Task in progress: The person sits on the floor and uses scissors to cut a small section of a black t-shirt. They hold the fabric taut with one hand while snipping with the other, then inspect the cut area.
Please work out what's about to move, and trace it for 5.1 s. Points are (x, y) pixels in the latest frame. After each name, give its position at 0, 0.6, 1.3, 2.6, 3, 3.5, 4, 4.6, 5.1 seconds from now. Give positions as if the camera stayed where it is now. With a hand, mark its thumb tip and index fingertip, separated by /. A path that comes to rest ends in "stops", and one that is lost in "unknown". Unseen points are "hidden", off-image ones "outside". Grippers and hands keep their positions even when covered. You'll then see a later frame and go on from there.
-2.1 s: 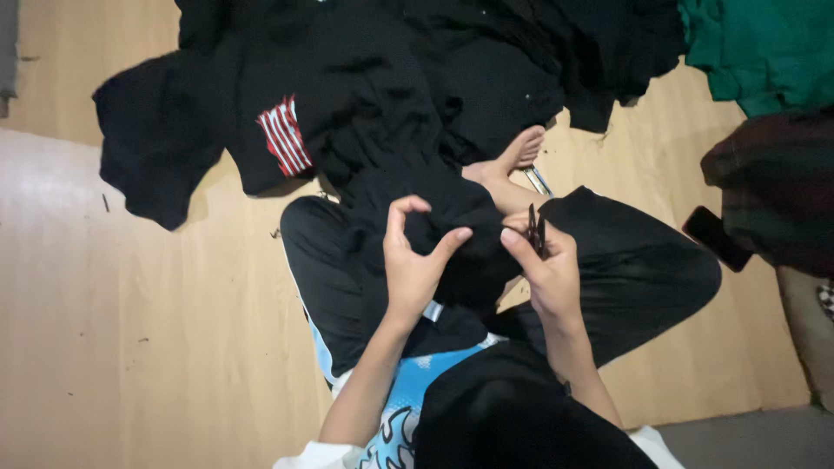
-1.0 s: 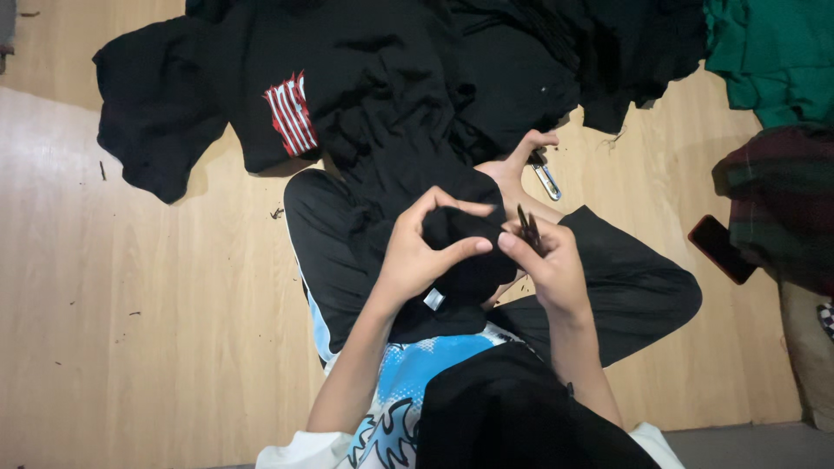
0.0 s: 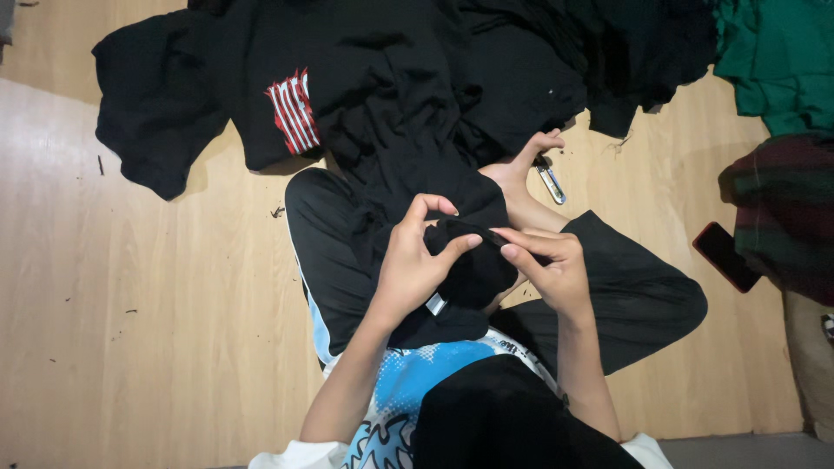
left hand: (478, 246)/(455, 219) (477, 250)/(454, 225) (482, 252)/(457, 228) (484, 260)/(462, 237) (488, 265)/(466, 241) (490, 268)/(469, 242) (493, 277)/(478, 246) (455, 234)/(451, 211) (480, 242)/(430, 226)
right hand: (502, 254)/(495, 237) (509, 261)/(504, 241) (507, 261)/(506, 245) (497, 260)/(496, 243) (495, 257)/(493, 244) (494, 258)/(492, 244) (499, 255)/(497, 242) (506, 253)/(516, 249) (485, 250)/(498, 238)

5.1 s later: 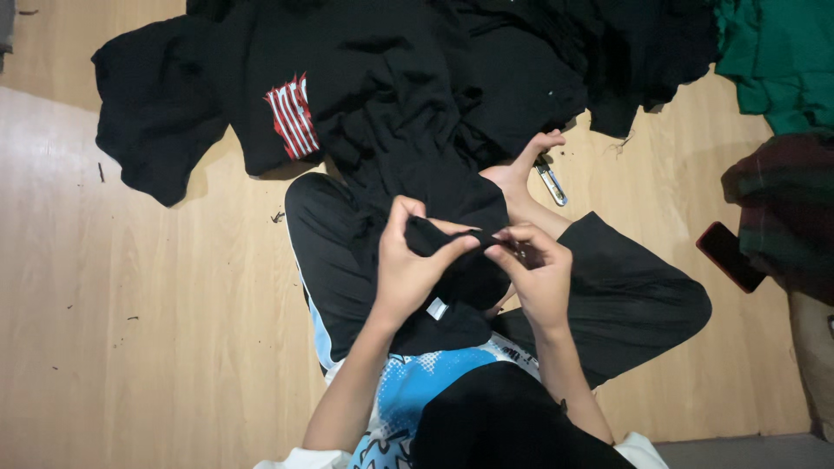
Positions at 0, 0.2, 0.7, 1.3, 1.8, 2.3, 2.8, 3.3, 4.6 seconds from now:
left hand: (481, 247)/(430, 233) (423, 220)/(388, 219) (460, 245)/(395, 220) (479, 259)/(422, 226) (483, 263)/(433, 235) (483, 264)/(435, 239) (487, 270)/(442, 248) (486, 271)/(441, 247) (469, 258)/(466, 228)
right hand: (486, 256)/(499, 243) (478, 261)/(484, 255) (491, 251)/(506, 246) (497, 265)/(493, 246) (495, 271)/(489, 254) (503, 261)/(496, 246) (497, 270)/(487, 257) (494, 271)/(486, 258) (504, 265)/(496, 248)

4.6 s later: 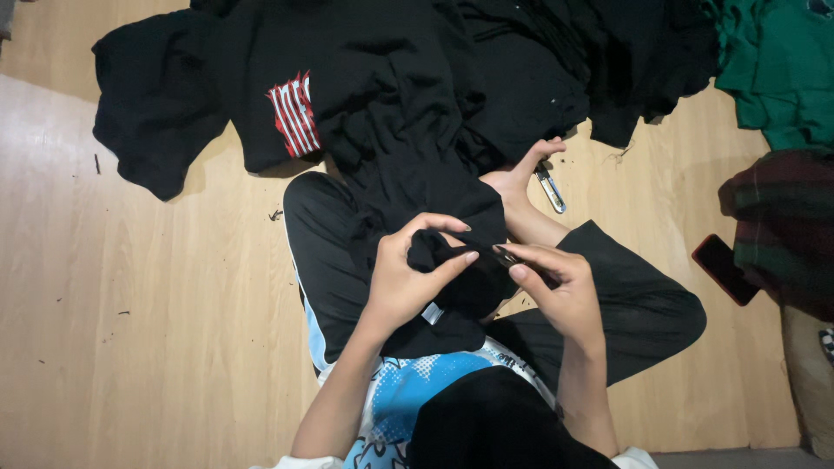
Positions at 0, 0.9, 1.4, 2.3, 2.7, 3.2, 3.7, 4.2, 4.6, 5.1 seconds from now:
left hand: (472, 263)/(469, 233) (476, 274)/(472, 229) (479, 281)/(477, 232) (480, 279)/(474, 231) (482, 286)/(481, 234) (476, 266)/(473, 242) (478, 258)/(472, 240) (481, 266)/(479, 246) (486, 273)/(477, 233) (479, 263)/(469, 226)
right hand: (506, 271)/(499, 253) (500, 274)/(491, 262) (496, 273)/(482, 262) (493, 270)/(480, 256) (494, 271)/(482, 259) (491, 292)/(497, 256) (517, 261)/(510, 245) (497, 277)/(492, 256) (495, 276)/(491, 260) (485, 287)/(494, 245)

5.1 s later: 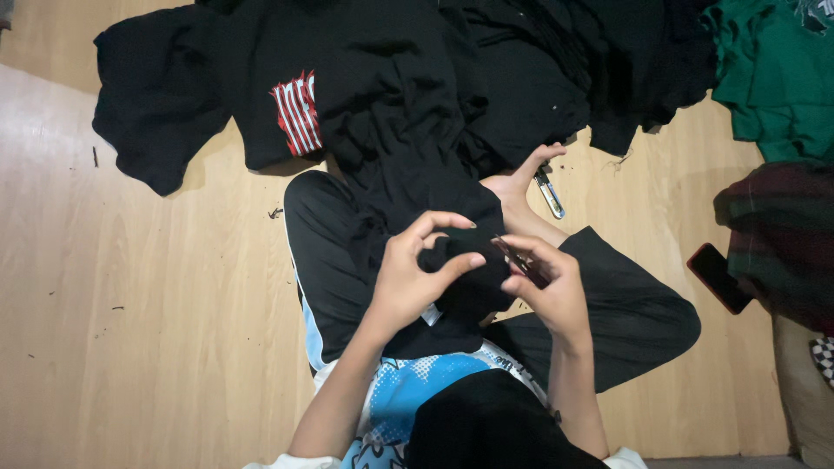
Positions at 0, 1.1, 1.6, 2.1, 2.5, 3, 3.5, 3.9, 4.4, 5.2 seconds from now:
small black thread scissors: (521, 263) (521, 265) (535, 263) (527, 259) (533, 259) (531, 264) (526, 273) (517, 274) (517, 275) (541, 262)
left hand: (483, 265)/(474, 228) (493, 264)/(433, 240) (485, 254)/(429, 233) (484, 260)/(434, 242) (482, 260)/(436, 242) (474, 263)/(431, 239) (479, 268)/(438, 242) (486, 276)/(450, 248) (487, 279)/(457, 250) (472, 250)/(447, 240)
right hand: (488, 289)/(496, 248) (493, 269)/(498, 272) (510, 261)/(508, 262) (495, 267)/(498, 256) (522, 265)/(508, 249) (522, 268)/(512, 243) (503, 281)/(507, 256) (497, 283)/(500, 258) (500, 281)/(497, 267) (510, 272)/(521, 285)

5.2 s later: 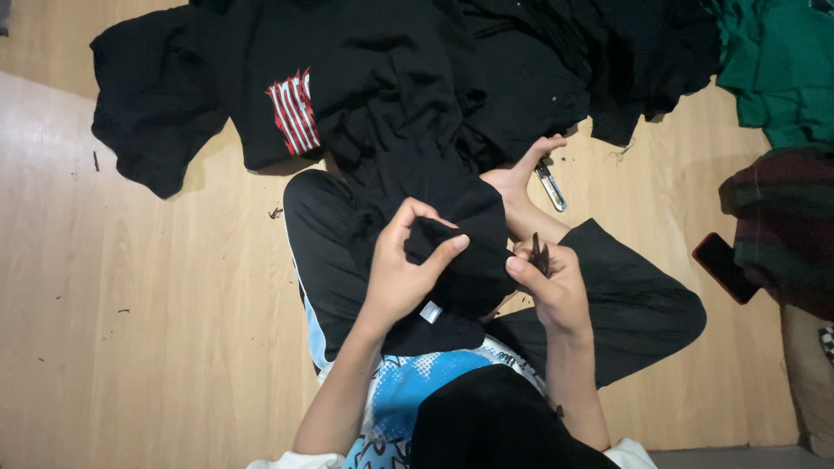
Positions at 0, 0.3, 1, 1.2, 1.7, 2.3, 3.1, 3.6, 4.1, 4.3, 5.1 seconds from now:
small black thread scissors: (540, 257) (533, 255) (517, 268) (517, 268) (531, 259) (520, 260) (508, 264) (514, 265) (510, 263) stops
left hand: (468, 246)/(442, 236) (475, 259)/(431, 241) (489, 270)/(453, 253) (489, 270)/(452, 253) (486, 272)/(447, 253) (485, 269)/(419, 232) (476, 266)/(423, 234) (476, 268)/(427, 240) (479, 275)/(429, 242) stops
right hand: (508, 267)/(520, 280) (513, 268)/(508, 277) (495, 278)/(486, 255) (496, 278)/(489, 257) (512, 272)/(514, 240) (493, 270)/(506, 264) (496, 272)/(490, 258) (505, 271)/(496, 261) (506, 274)/(500, 259) (503, 275)/(497, 259) (497, 270)/(487, 253)

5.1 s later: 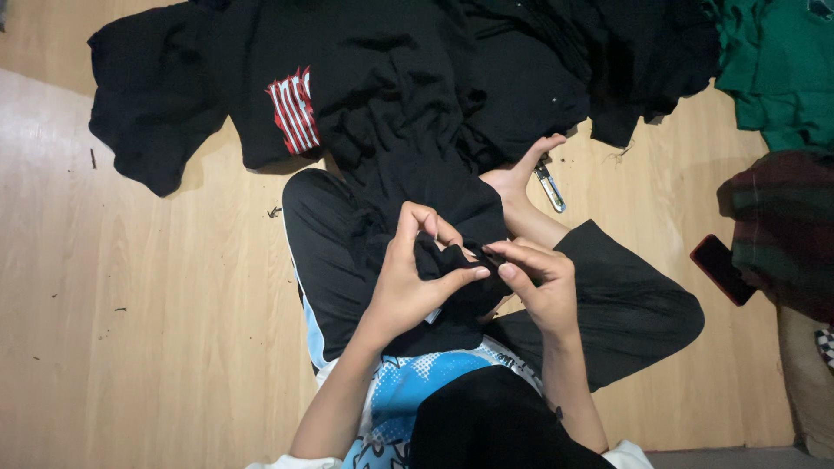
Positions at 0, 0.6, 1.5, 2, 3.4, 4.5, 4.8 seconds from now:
small black thread scissors: (508, 263) (507, 268) (517, 268) (526, 261) (511, 269) stops
left hand: (480, 277)/(435, 244) (482, 277)/(433, 242) (481, 281)/(437, 245) (487, 290)/(485, 236) (478, 288)/(459, 249) stops
right hand: (497, 271)/(488, 254) (498, 278)/(493, 260) (509, 275)/(500, 266) (492, 271)/(501, 262) (500, 277)/(493, 268) stops

